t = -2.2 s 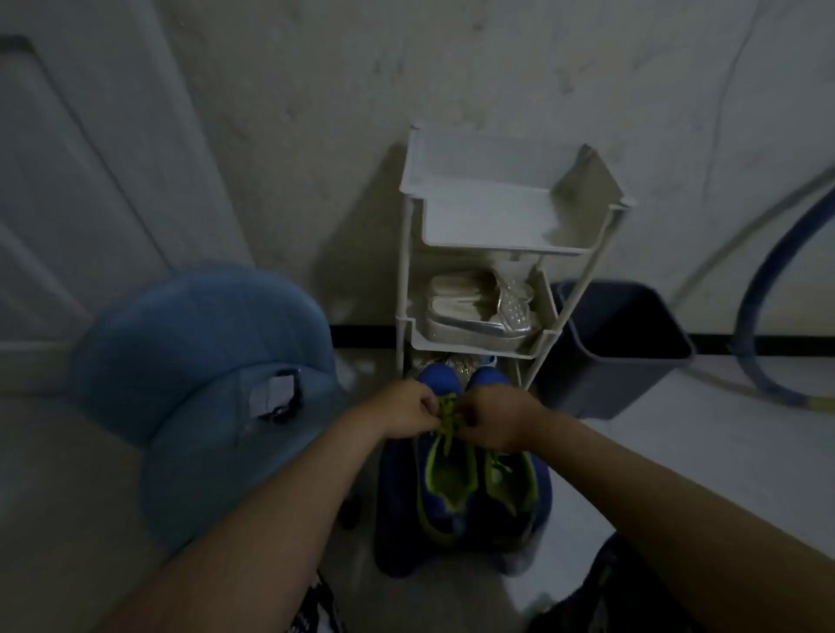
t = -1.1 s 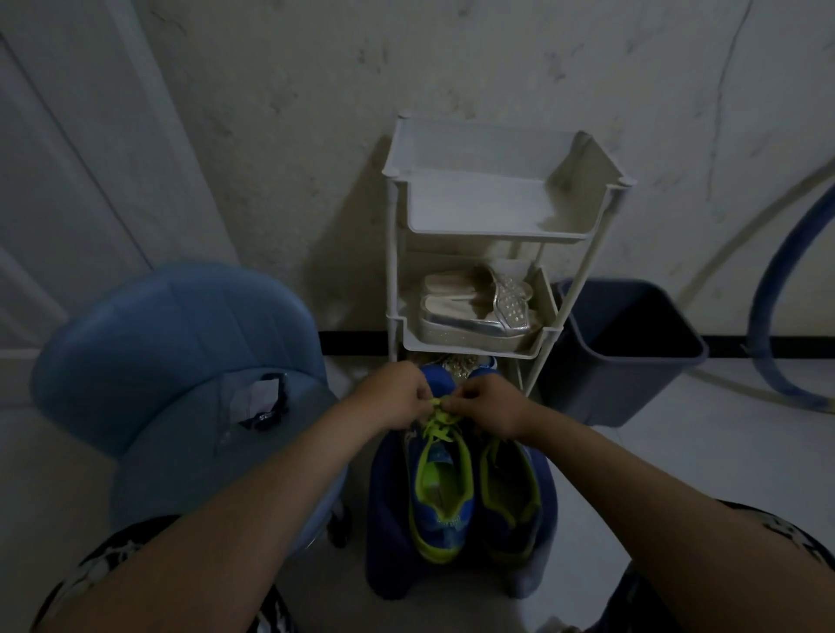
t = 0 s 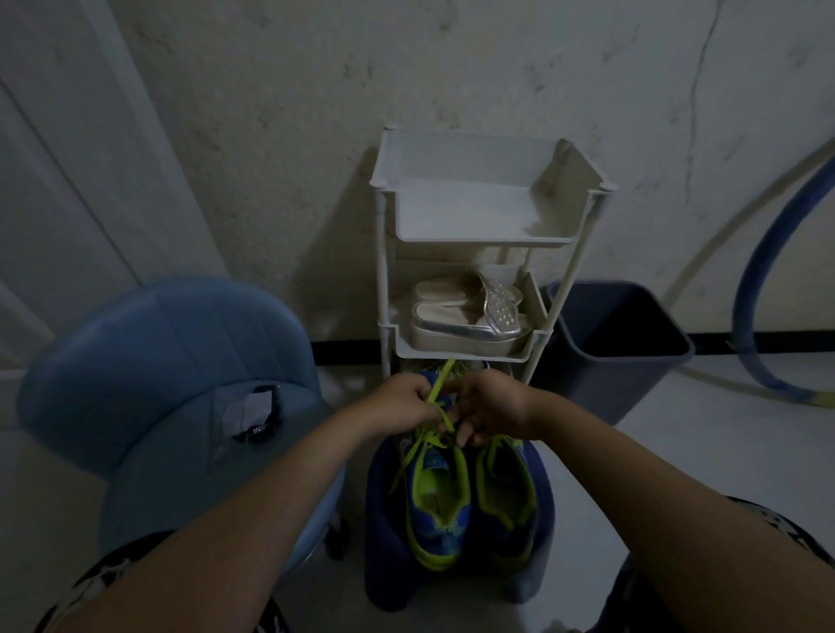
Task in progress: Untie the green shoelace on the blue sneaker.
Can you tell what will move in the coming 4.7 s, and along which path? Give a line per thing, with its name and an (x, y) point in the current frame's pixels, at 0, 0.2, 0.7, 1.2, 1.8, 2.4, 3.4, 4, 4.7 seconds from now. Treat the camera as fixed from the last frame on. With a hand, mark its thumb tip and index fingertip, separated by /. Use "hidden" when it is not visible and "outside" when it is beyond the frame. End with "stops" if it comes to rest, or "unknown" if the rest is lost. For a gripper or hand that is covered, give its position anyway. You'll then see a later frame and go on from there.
green shoelace: (434, 420) (431, 424) (433, 426) (443, 436) (428, 427) (425, 425) (426, 427) (425, 422) (413, 433)
left hand: (442, 418)/(432, 407) (438, 425)/(431, 405) (364, 394)/(365, 392) (441, 444)/(441, 433) (420, 418)/(418, 426) (414, 401)/(413, 407) (429, 420)/(431, 420) (428, 414)/(443, 389) (367, 389)/(366, 382)
right hand: (455, 398)/(434, 407) (446, 428)/(440, 425) (494, 352)/(486, 379) (449, 425)/(458, 417) (453, 448)/(446, 427) (442, 438)/(439, 428) (433, 424)/(445, 432) (435, 423)/(441, 429) (439, 442)/(425, 429)

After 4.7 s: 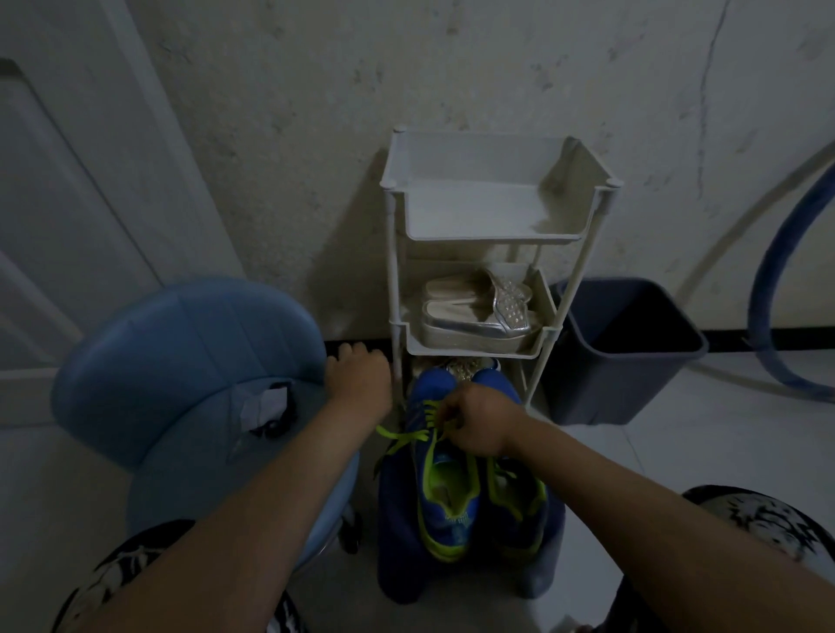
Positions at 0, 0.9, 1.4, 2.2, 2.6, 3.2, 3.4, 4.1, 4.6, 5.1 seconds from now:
green shoelace: (424, 427) (448, 418) (452, 410) (452, 410) (452, 416) (449, 410) (445, 409) (434, 415) (430, 417) (432, 409)
left hand: (379, 384)/(378, 377) (435, 438)/(434, 436) (441, 426)/(433, 435) (446, 429)/(440, 430) (436, 434)/(443, 425) (436, 427)/(433, 433) (430, 413)/(433, 420) (415, 407)/(430, 412) (435, 399)/(438, 398) (431, 367)/(449, 352)
right hand: (449, 435)/(436, 423) (450, 421)/(441, 414) (479, 375)/(479, 376) (481, 356)/(471, 366) (474, 366)/(493, 385) (463, 414)/(467, 412) (448, 420)/(465, 425) (448, 420)/(454, 426) (438, 406)/(438, 410) (447, 406)/(450, 417)

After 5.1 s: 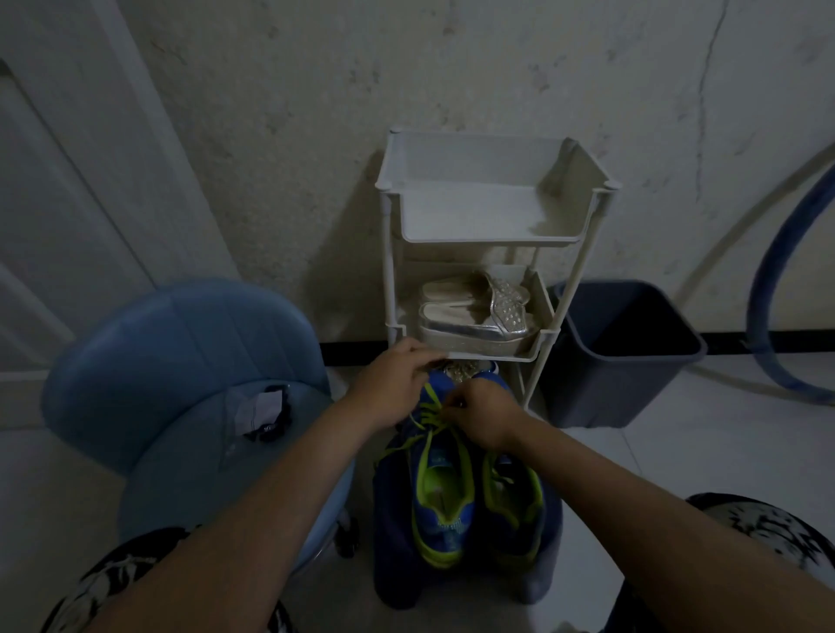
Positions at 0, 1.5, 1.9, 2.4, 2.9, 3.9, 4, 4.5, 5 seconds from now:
green shoelace: (428, 414) (424, 416) (437, 413) (416, 427) (425, 422) (443, 412) (444, 412) (443, 408) (437, 410)
left hand: (427, 370)/(445, 355) (402, 346)/(408, 367) (441, 424)/(439, 420) (358, 384)/(356, 396) (434, 445)/(429, 427) (431, 423)/(429, 426) (432, 422)/(428, 427) (437, 429)/(431, 430) (433, 396)/(436, 400)
right hand: (443, 411)/(446, 422) (440, 420)/(438, 419) (444, 418)/(442, 421) (449, 429)/(432, 423) (434, 423)/(435, 420) (460, 384)/(460, 393) (452, 401)/(446, 382) (463, 362)/(461, 370) (438, 403)/(433, 396)

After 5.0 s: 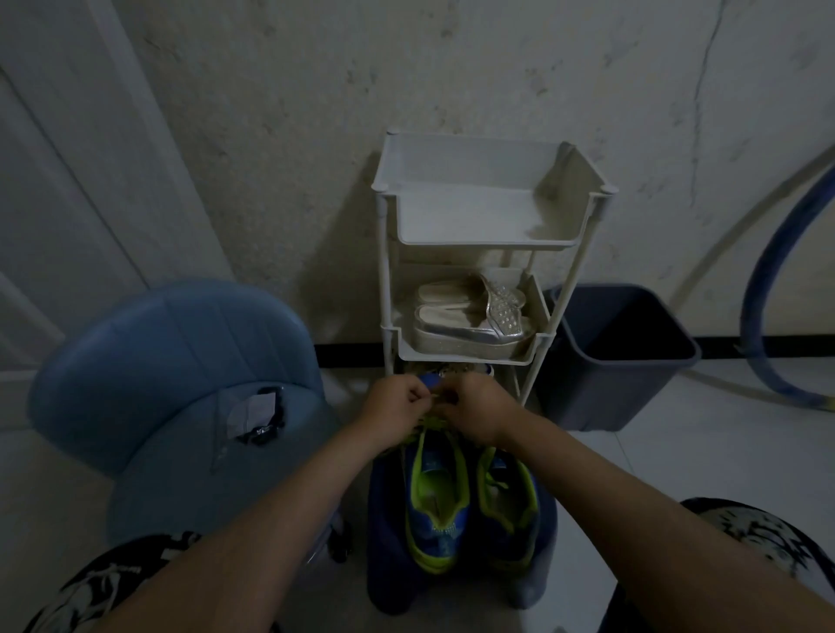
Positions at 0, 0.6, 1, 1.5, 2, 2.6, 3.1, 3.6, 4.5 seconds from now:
green shoelace: (432, 414) (438, 405) (442, 413) (436, 415) (443, 415) (440, 415) (427, 415) (421, 413) (410, 408)
left hand: (428, 399)/(431, 403) (426, 410)/(424, 418) (433, 428)/(429, 424) (432, 425)/(429, 426) (434, 430)/(430, 428) (424, 430)/(416, 437) (408, 401)/(410, 401) (404, 393)/(408, 401) (379, 388)/(393, 395)
right hand: (433, 406)/(428, 400) (450, 360)/(447, 377) (457, 359)/(456, 378) (437, 413)/(425, 389) (466, 350)/(466, 363) (461, 415)/(461, 406) (444, 429)/(446, 426) (429, 413)/(439, 410) (446, 423)/(430, 405)

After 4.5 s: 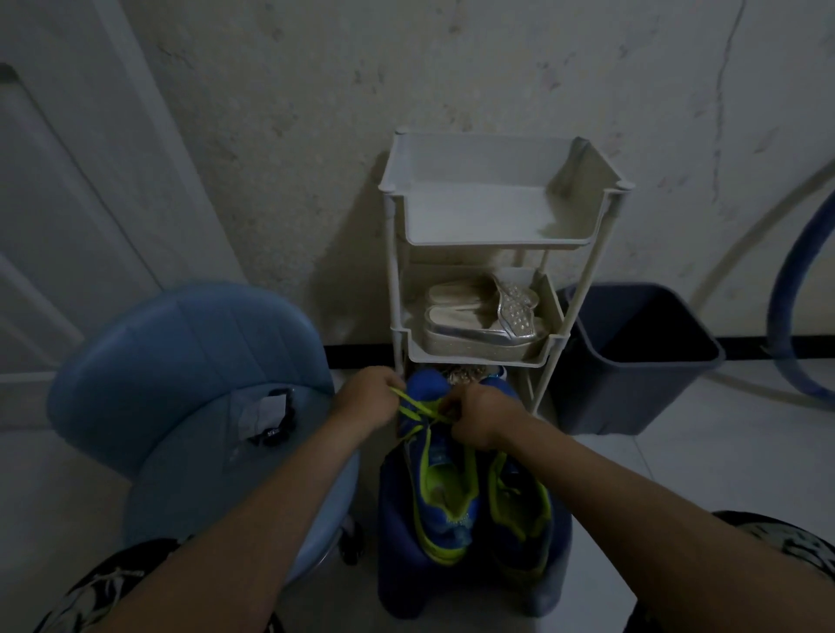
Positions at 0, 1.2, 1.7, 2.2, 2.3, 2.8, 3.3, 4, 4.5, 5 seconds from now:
green shoelace: (420, 411) (436, 408) (421, 409) (435, 406) (426, 410) (437, 409) (418, 419) (430, 409) (430, 409) (443, 408)
left hand: (388, 390)/(402, 398) (432, 419)/(438, 413) (370, 363)/(378, 365) (426, 398)/(428, 405) (408, 376)/(414, 382) (431, 417)/(439, 412) (364, 383)/(357, 398) (432, 436)/(428, 419) (427, 439)/(427, 436) (437, 430)/(429, 427)
right hand: (456, 427)/(440, 409) (438, 411)/(447, 421) (443, 413)/(447, 412) (442, 414)/(450, 419) (442, 414)/(448, 415) (446, 410)/(453, 418) (447, 419)/(437, 409) (439, 410)/(444, 407) (442, 421)/(434, 410) (466, 386)/(464, 392)

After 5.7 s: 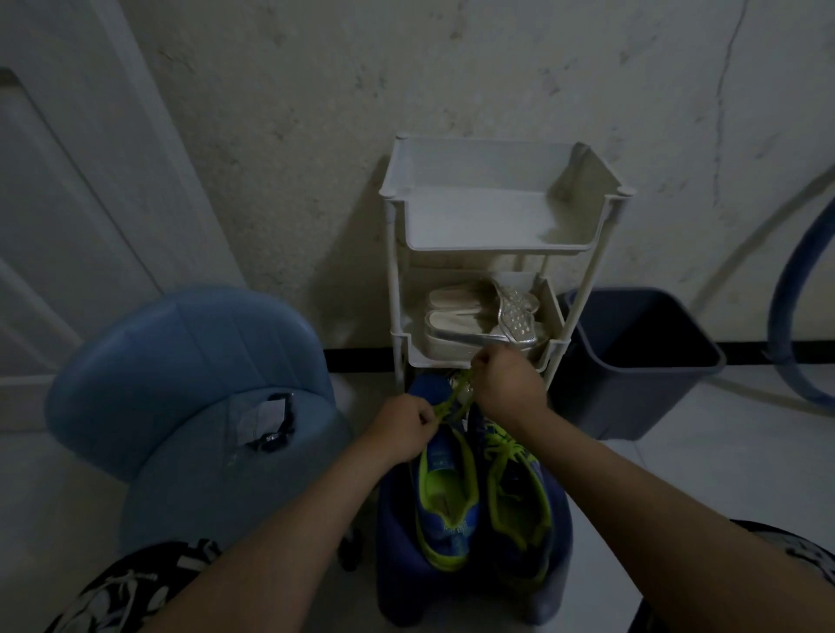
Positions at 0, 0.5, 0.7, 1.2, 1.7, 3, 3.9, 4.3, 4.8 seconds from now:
green shoelace: (451, 402) (436, 415) (444, 407) (440, 406) (445, 407) hidden (433, 414) (438, 423) (427, 417)
left hand: (432, 422)/(431, 431) (429, 428)/(425, 432) (430, 423)/(429, 427) (425, 423)/(426, 428) (435, 428)/(430, 430) (427, 422)/(427, 424) (419, 409)/(427, 417) (429, 411)/(446, 394) (392, 367)/(395, 373)
right hand: (480, 364)/(476, 366) (439, 415)/(449, 414) (468, 363)/(469, 370) (434, 414)/(439, 416) (460, 374)/(458, 388) (443, 421)/(453, 423) (452, 435)/(445, 416) (445, 419)/(449, 418) (449, 421)/(447, 420)

